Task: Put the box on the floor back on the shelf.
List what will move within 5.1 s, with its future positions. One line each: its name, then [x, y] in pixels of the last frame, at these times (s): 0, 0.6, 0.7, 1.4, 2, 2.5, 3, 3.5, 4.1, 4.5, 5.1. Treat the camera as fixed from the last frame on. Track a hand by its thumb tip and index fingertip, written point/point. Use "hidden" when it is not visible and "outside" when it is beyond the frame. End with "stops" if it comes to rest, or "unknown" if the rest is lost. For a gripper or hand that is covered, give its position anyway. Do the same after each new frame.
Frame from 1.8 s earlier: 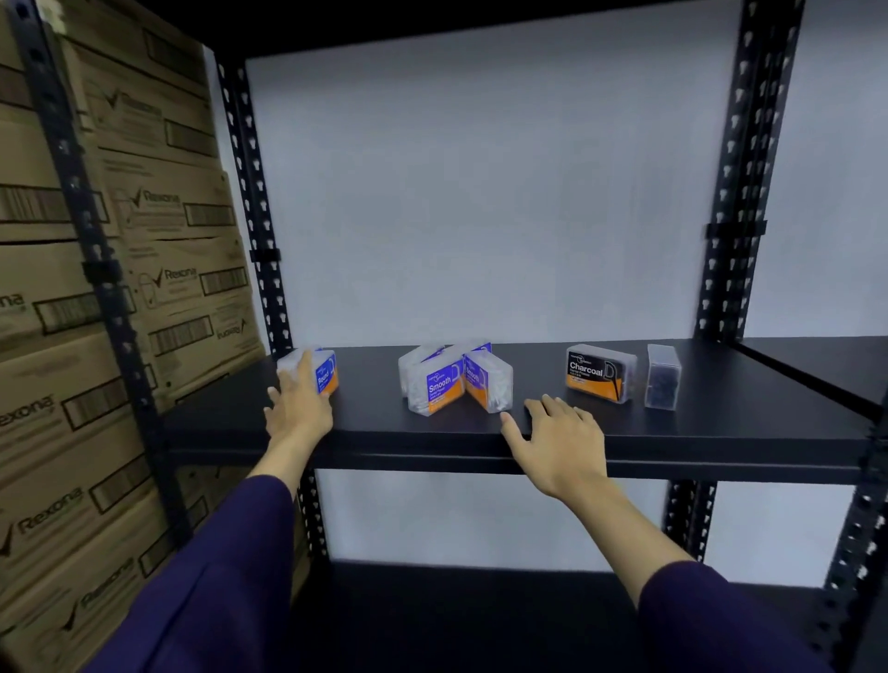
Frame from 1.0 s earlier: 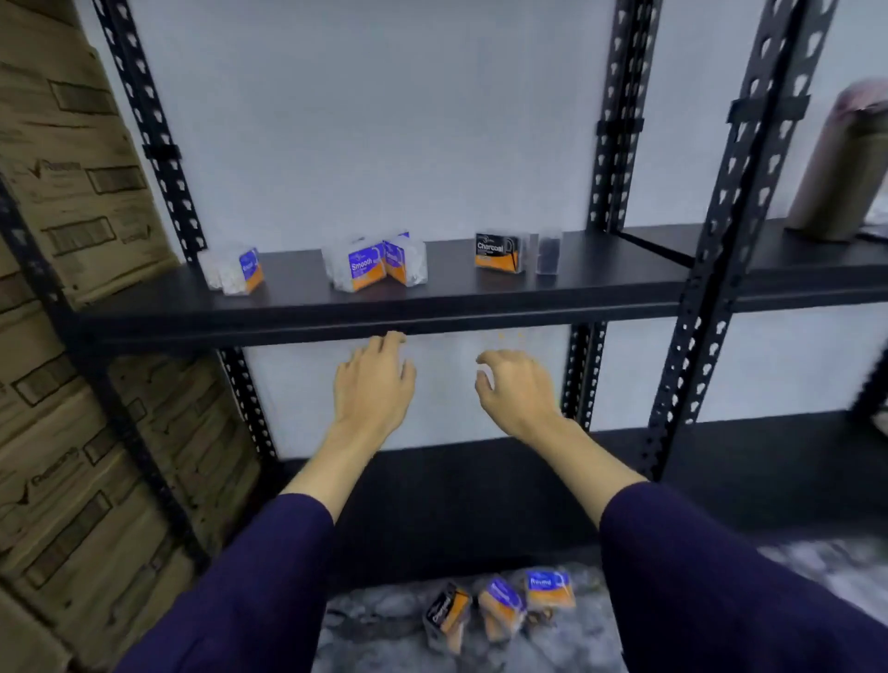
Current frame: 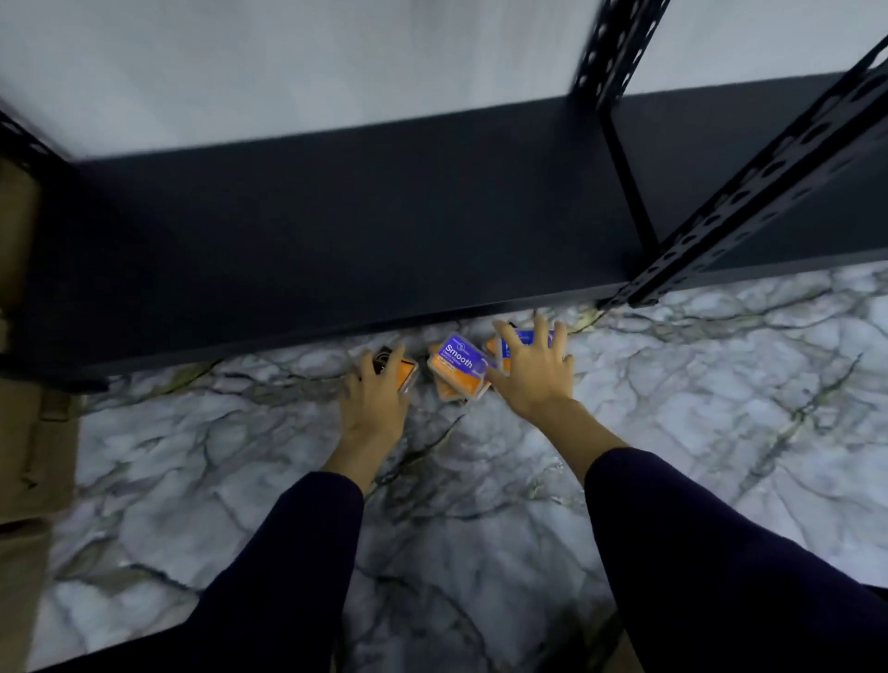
black and orange Charcoal floss box: [395, 369] [358, 244] [332, 141] hidden hidden hidden hidden hidden hidden hidden hidden
blue and orange Round floss box: [524, 346] [530, 205] [577, 60] hidden hidden hidden hidden hidden hidden hidden hidden
left hand: [407, 390]/[394, 343] [393, 286]/[364, 174] [372, 211]/[322, 23] unknown
right hand: [485, 366]/[501, 321] [455, 237]/[502, 144] [448, 142]/outside unknown

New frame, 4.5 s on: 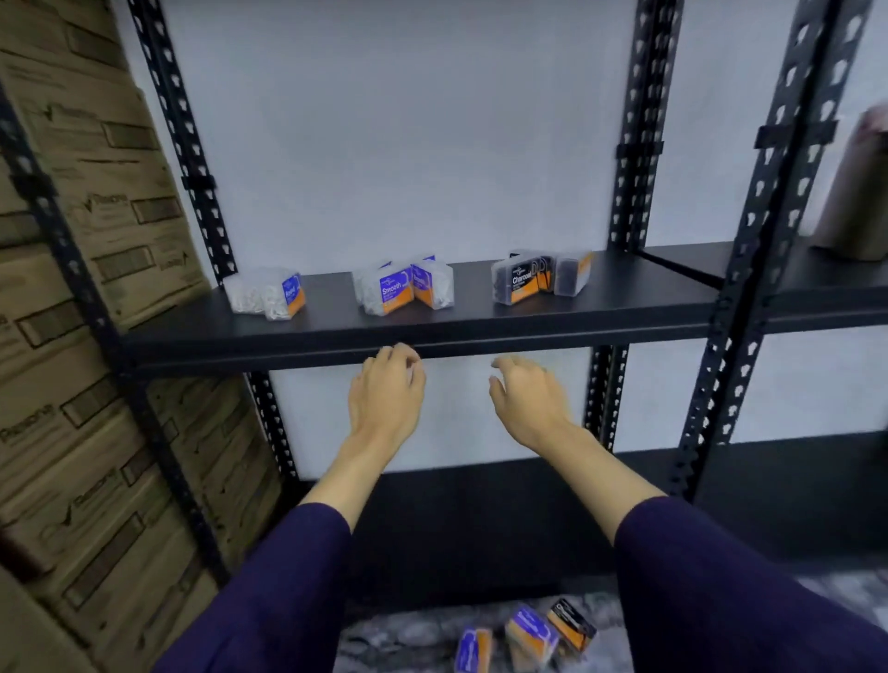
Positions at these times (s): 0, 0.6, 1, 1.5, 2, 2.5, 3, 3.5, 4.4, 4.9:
purple and orange Smooth floss box: [531, 631] [531, 631] [535, 627] [542, 638] [530, 580] [477, 393] [433, 301] [413, 293] [412, 282] [412, 281]
black and orange Charcoal floss box: [570, 623] [570, 623] [569, 616] [584, 623] [577, 559] [569, 390] [564, 280] [540, 275] stops
left hand: [414, 361]/[413, 361] [522, 548]/[518, 538] [531, 618]/[515, 606] [563, 660]/[531, 599] [530, 579]/[528, 561] [480, 393]/[471, 369] [435, 296]/[423, 274] [421, 298]/[403, 272] [422, 288]/[414, 274] [493, 439]/[484, 427]
right hand: [498, 372]/[498, 363] [577, 559]/[580, 551] [574, 621]/[592, 616] [575, 630]/[591, 634] [573, 563]/[587, 561] [572, 384]/[578, 363] [572, 293]/[590, 248] [541, 286]/[553, 254] [556, 287]/[559, 268] [563, 445]/[565, 432]

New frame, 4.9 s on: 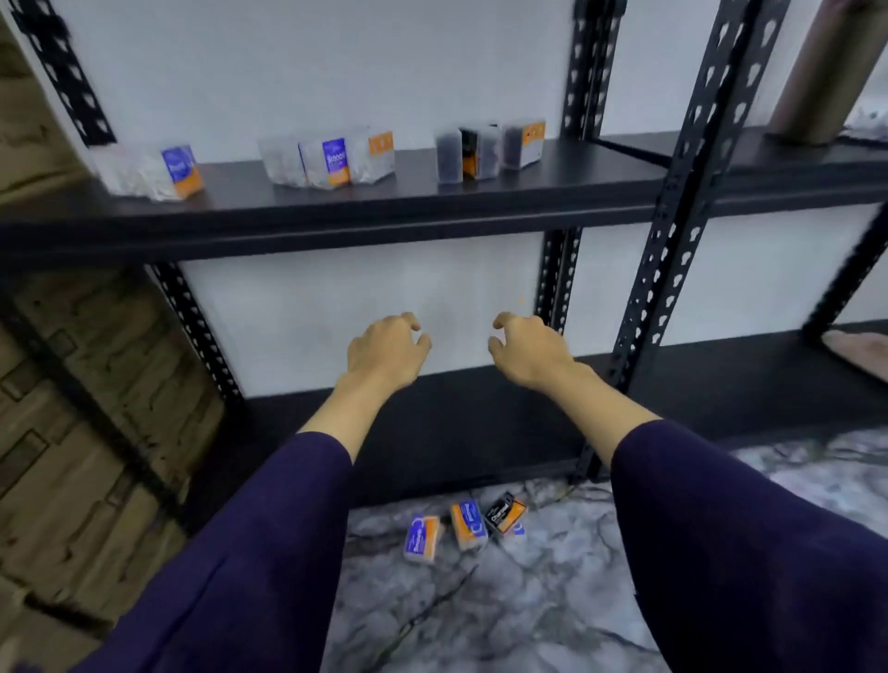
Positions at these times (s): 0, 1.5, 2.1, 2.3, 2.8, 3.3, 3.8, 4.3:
purple and orange Smooth floss box: [422, 538] [414, 469] [363, 249] [334, 182] [293, 175] [297, 156] stops
blue and orange Round floss box: [469, 523] [459, 457] [457, 233] [440, 178] [378, 161] [369, 157] [253, 153] [107, 178]
left hand: [423, 328]/[416, 319] [424, 487]/[402, 449] [387, 279]/[354, 211] [362, 210]/[317, 136] [285, 179]/[283, 140] [269, 132]/[282, 122] [246, 144]/[225, 107] [114, 188]/[75, 152]
right hand: [496, 333]/[500, 321] [442, 474]/[464, 430] [421, 249]/[458, 196] [406, 191]/[444, 142] [348, 174]/[373, 129] [392, 184]/[376, 149] [341, 186]/[374, 181] [333, 184]/[370, 193]

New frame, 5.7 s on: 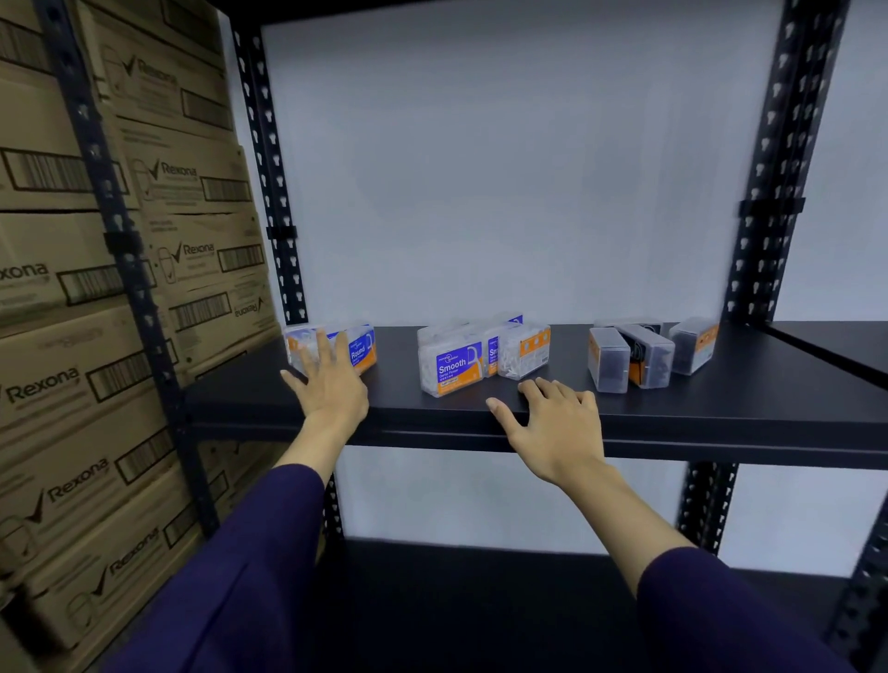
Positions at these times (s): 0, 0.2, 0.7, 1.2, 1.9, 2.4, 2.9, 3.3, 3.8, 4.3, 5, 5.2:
blue and orange Round floss box: outside outside outside outside outside outside outside outside [590, 617] [585, 422] [570, 369] [571, 369]
black and orange Charcoal floss box: outside outside outside outside outside outside outside outside [660, 545] [708, 380] [711, 357] [707, 354]
left hand: [354, 381]/[338, 330] [376, 366]/[368, 332] [416, 387]/[416, 380] [495, 483]/[496, 469] outside outside outside outside/[550, 658] [548, 530]/[526, 483] [541, 406]/[510, 367] [543, 384]/[518, 346] [543, 385]/[519, 347]
right hand: [497, 397]/[521, 392] [495, 396]/[521, 393] [501, 399]/[522, 397] [625, 515]/[621, 486] outside outside outside outside [643, 525]/[681, 516] [723, 396]/[736, 351] [704, 375]/[725, 338] [698, 373]/[714, 330]

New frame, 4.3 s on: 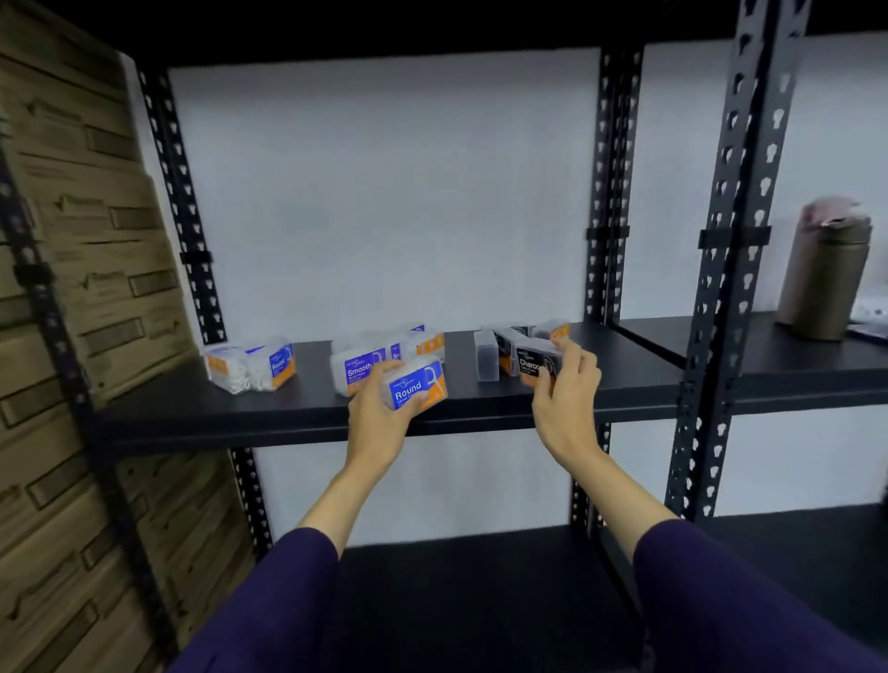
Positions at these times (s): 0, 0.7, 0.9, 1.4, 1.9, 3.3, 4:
blue and orange Round floss box: [415, 384] [426, 367] [426, 367] [401, 362] [264, 365] [209, 364] [228, 380]
black and orange Charcoal floss box: [538, 362] [554, 348] stops
left hand: [423, 392]/[400, 364] [433, 377]/[412, 349] [433, 377]/[413, 349] [408, 377]/[392, 343] [271, 376]/[253, 346] [231, 378]/[195, 359] [225, 368]/[219, 359]
right hand: [546, 372]/[553, 340] [547, 360]/[560, 332] [545, 360]/[554, 327] [481, 374]/[482, 369] [412, 380]/[423, 393] [354, 405]/[362, 392] [355, 405]/[363, 392]

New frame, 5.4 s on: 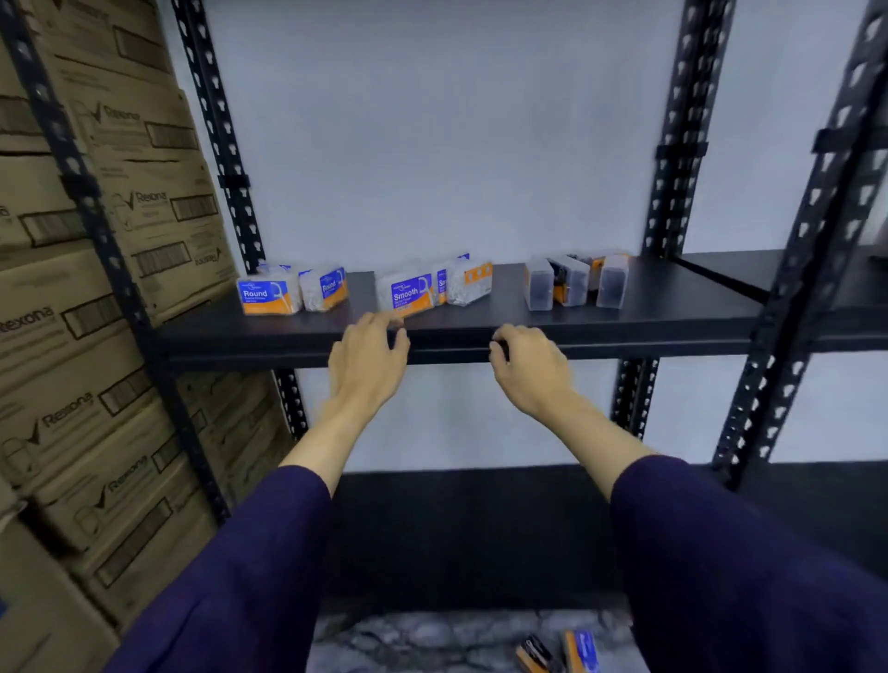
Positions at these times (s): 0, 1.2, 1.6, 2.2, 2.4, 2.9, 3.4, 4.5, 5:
black and orange Charcoal floss box: [537, 655] [543, 671] [545, 668] [498, 513] [477, 451] [405, 323] [477, 291] [507, 286] [507, 286]
blue and orange Round floss box: [580, 651] [582, 659] [579, 666] [555, 516] [552, 463] [502, 315] [596, 267] [314, 272] [294, 276]
left hand: [399, 327]/[398, 320] outside/[525, 641] outside/[539, 641] [504, 518]/[485, 503] [484, 446]/[458, 422] [419, 320]/[384, 297] [472, 295]/[455, 275] [303, 281]/[277, 259] [321, 293]/[300, 270]
right hand: [497, 341]/[498, 343] [569, 663]/[601, 665] [574, 669]/[599, 665] [543, 525]/[563, 515] [535, 460]/[557, 437] [491, 324]/[514, 295] [579, 289]/[601, 268] [489, 340]/[490, 320] [492, 343]/[489, 314]

